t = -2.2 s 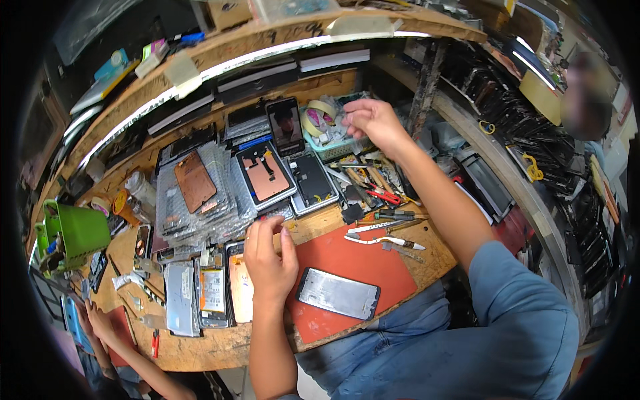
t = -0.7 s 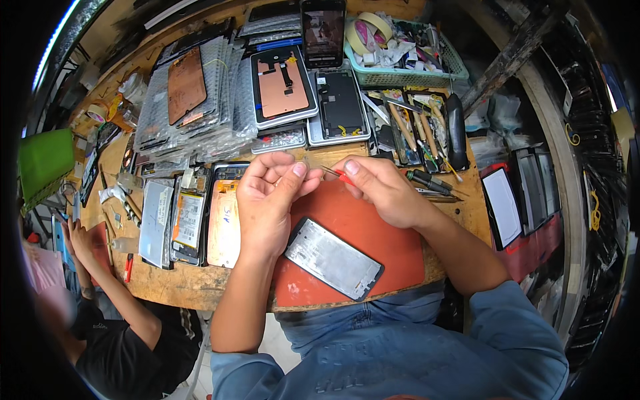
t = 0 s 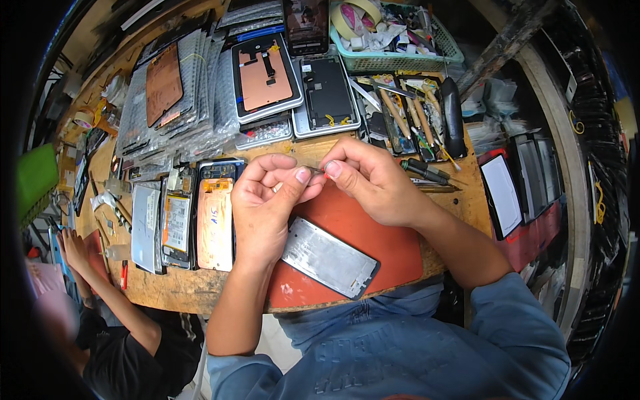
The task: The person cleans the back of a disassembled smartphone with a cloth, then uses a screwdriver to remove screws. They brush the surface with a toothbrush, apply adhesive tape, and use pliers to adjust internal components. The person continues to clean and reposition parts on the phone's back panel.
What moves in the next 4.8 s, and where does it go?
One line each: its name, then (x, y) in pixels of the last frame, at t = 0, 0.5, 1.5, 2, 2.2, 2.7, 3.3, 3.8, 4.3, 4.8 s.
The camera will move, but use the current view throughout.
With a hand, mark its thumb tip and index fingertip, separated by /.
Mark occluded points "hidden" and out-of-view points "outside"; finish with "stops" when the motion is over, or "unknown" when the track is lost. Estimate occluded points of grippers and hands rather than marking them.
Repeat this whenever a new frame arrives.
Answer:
red-handled snips: (318, 170) (316, 168) (313, 163) (313, 166) (312, 166) (306, 168) (311, 171) (309, 170) (305, 167) (306, 165)
clear adhesive tape strip: (311, 171) (314, 178) (304, 168) (314, 180) (314, 181) (303, 178) (309, 185) (304, 177) (314, 187) (316, 185)
left hand: (301, 173)/(291, 160) (300, 171)/(304, 171) (289, 164)/(290, 164) (301, 170)/(304, 172) (301, 168)/(303, 170) (288, 164)/(292, 164) (297, 171)/(302, 173) (291, 163)/(294, 165) (304, 175)/(308, 175) (313, 177)/(317, 181)
right hand: (325, 168)/(322, 172) (325, 165)/(320, 170) (319, 160)/(316, 168) (320, 165)/(317, 173) (319, 163)/(316, 171) (315, 172)/(306, 173) (316, 182)/(312, 184) (315, 178)/(311, 179) (315, 177)/(310, 176) (314, 173)/(311, 175)

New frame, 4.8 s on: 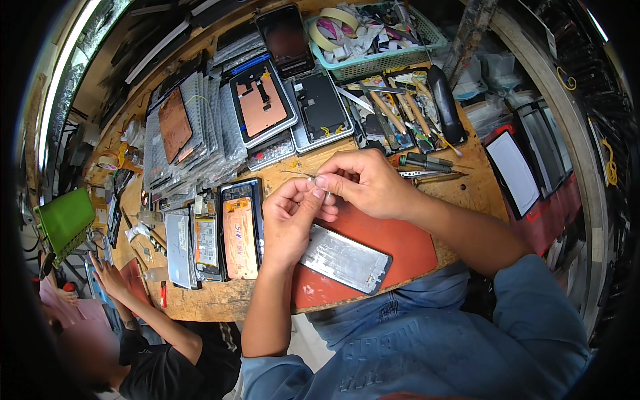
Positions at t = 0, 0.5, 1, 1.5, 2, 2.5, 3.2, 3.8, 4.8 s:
red-handled snips: (306, 176) (309, 173) (431, 84) (345, 175) (319, 175) (321, 179) (314, 178) stops
clear adhesive tape strip: (323, 192) (336, 210) (303, 209) (275, 163) (304, 176) (309, 178) (267, 167) (291, 165) (306, 175)
left hand: (319, 185)/(323, 188) (336, 212)/(338, 214) (268, 175)/(274, 183) (300, 176)/(306, 174) (287, 174)/(281, 162) (298, 179)/(291, 162) (309, 182)/(290, 151) (296, 175)/(295, 168) (296, 178)/(305, 180)
right hand: (318, 181)/(317, 184) (317, 178)/(315, 176) (465, 58)/(423, 35) (319, 189)/(328, 193) (325, 173)/(317, 177) (323, 174)/(316, 180) (321, 176)/(316, 184) stops

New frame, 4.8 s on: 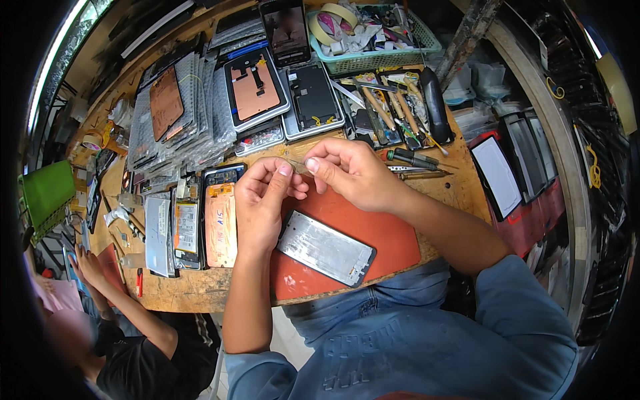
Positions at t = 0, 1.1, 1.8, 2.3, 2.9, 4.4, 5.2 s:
red-handled snips: (302, 164) (302, 168) (294, 164) (298, 151) (291, 143) (401, 110) (401, 110)
clear adhesive tape strip: (294, 163) (292, 166) (320, 192) (308, 188) (282, 134) (318, 162) (318, 162)
left hand: (284, 165)/(292, 168) (282, 164)/(289, 169) (307, 177)/(314, 186) (284, 161)/(293, 171) (277, 111)/(268, 109) (304, 154)/(308, 152) (301, 156)/(287, 128)
right hand: (306, 165)/(303, 168) (310, 171)/(311, 178) (308, 174)/(305, 176) (303, 155)/(308, 169) (293, 151)/(296, 146) (327, 158)/(330, 180) (330, 164)/(329, 174)

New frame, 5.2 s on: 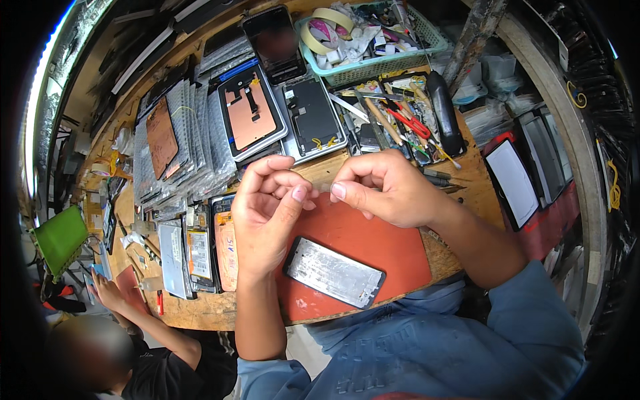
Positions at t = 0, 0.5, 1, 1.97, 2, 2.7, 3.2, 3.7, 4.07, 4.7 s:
clear adhesive tape strip: (320, 190) (322, 195) (320, 198) (313, 196) (314, 196) (309, 271) (308, 269) (296, 263) (300, 262) (301, 261)
left hand: (301, 186)/(285, 156) (311, 196)/(292, 155) (314, 199)/(294, 157) (331, 198)/(303, 154) (333, 199)/(305, 153) (298, 295)/(294, 283) (300, 293)/(296, 278) (276, 288)/(272, 271) (282, 286)/(280, 270) (284, 283)/(282, 266)
right hand: (332, 193)/(333, 201) (333, 200)/(336, 206) (331, 202)/(330, 202) (320, 201)/(312, 192) (320, 199)/(314, 192) (311, 266)/(325, 274) (309, 265)/(323, 277) stops

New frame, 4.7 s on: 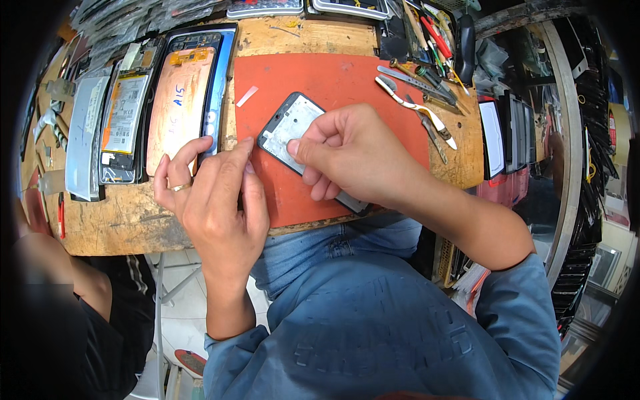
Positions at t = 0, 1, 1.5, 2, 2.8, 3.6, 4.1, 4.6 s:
red-handled snips: (435, 36) (435, 36) (435, 36) (435, 36) (435, 36) (435, 36) (415, 22) (461, 140)
clear adhesive tape strip: (271, 144) (307, 160) (332, 177) (353, 186) (361, 186) (331, 178) stops
left hand: (244, 172)/(249, 142) (253, 173)/(265, 136) (265, 186)/(286, 142) (287, 202)/(312, 162) (307, 221)/(337, 183) (311, 226)/(331, 189) (319, 238)/(346, 197) (280, 186)/(263, 139)
right hand: (284, 146)/(299, 166) (334, 175)/(350, 196) (360, 195)/(370, 216) (381, 215)/(389, 228) (401, 210)/(409, 220) (476, 140)/(476, 137) (417, 26)/(417, 22) (452, 144)/(448, 125)

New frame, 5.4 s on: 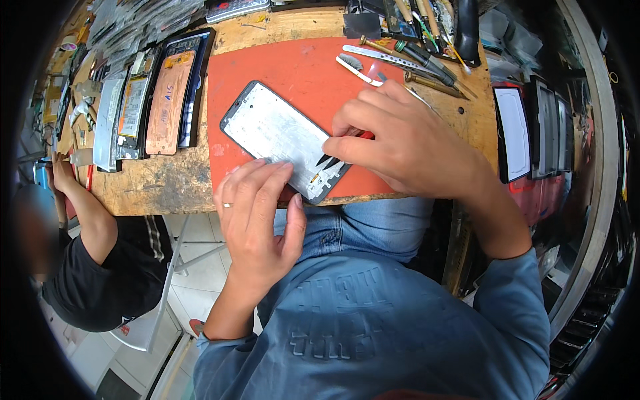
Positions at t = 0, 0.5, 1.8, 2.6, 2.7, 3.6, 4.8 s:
red-handled snips: (345, 150) (332, 150) (332, 148) (414, 132) (420, 124) (465, 108) (465, 108)
left hand: (291, 201)/(288, 166) (292, 195)/(287, 160) (311, 182)/(288, 137) (325, 279)/(330, 266) (303, 236)/(304, 222) (297, 244)/(280, 256) (302, 148)/(301, 135)
right hand: (357, 157)/(342, 151) (347, 160)/(334, 153) (345, 162)/(333, 153) (421, 149)/(408, 118) (424, 138)/(420, 107) (412, 140)/(422, 105) (342, 148)/(342, 153)

